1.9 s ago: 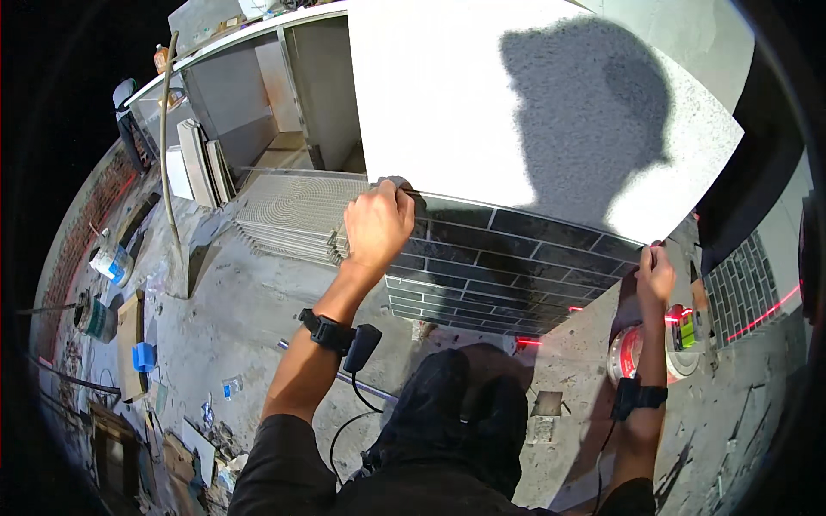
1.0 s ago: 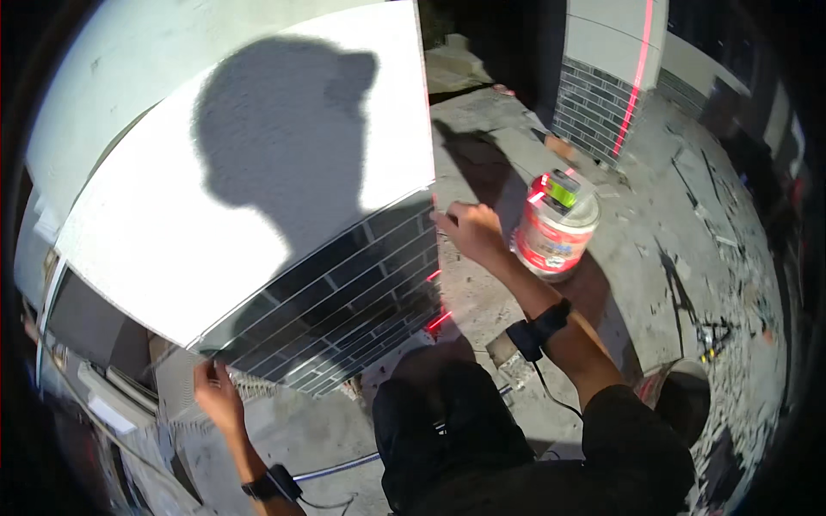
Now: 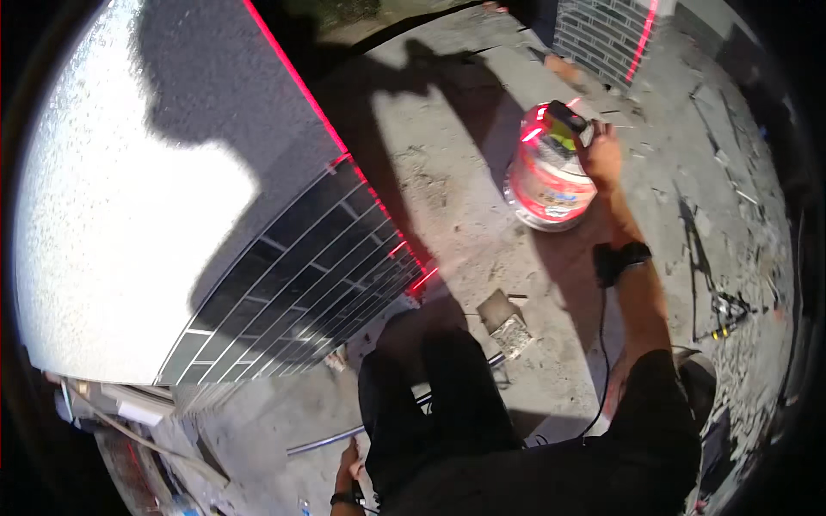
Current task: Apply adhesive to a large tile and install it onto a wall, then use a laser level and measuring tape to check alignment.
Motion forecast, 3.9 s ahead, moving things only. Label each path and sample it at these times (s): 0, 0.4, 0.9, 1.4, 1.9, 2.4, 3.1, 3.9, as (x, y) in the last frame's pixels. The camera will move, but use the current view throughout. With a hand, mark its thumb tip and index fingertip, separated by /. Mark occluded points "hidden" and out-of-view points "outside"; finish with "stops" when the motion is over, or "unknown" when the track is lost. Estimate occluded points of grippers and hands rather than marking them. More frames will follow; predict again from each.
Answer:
green and black laser level: (565, 126) (566, 125) (559, 129) (565, 128) (588, 322) (553, 406) (548, 408) (552, 390)
left hand: (361, 442)/(354, 438) (375, 445)/(381, 442) (325, 415)/(346, 432) (341, 434)/(348, 439) (337, 416)/(341, 422) (324, 407)/(326, 410) (374, 425)/(374, 429) (340, 402)/(346, 404)
right hand: (576, 134)/(592, 122) (568, 125)/(591, 106) (572, 125)/(563, 109) (567, 116)/(578, 125) (584, 328)/(616, 325) (549, 412)/(568, 415) (527, 422)/(562, 412) (552, 411)/(563, 404)

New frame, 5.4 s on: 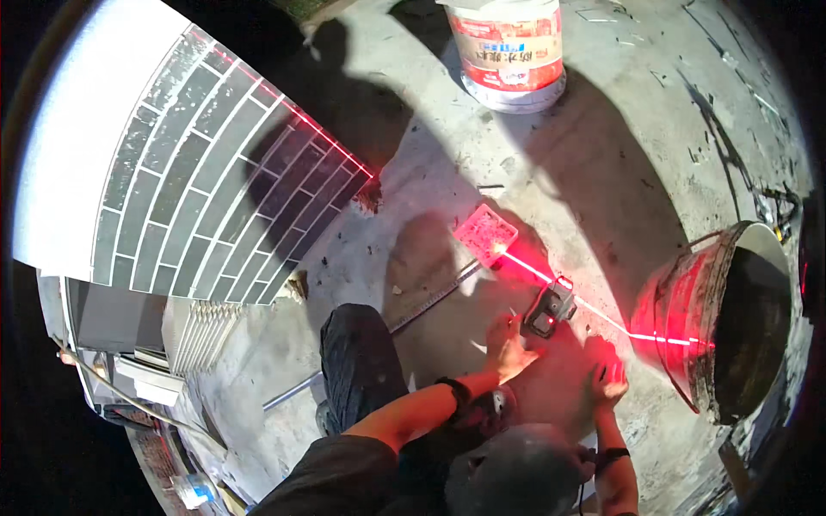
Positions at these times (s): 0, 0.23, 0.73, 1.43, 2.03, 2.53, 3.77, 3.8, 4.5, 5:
green and black laser level: (550, 310) (549, 310) (532, 321) stops
left hand: (541, 344)/(521, 313) (546, 339)/(524, 317) (525, 349)/(507, 326) (520, 348)/(500, 325) (520, 350)/(502, 328) (523, 353)/(500, 325) (523, 338)/(511, 329) (523, 338)/(511, 330) (522, 340)/(499, 318) (522, 348)/(499, 323)

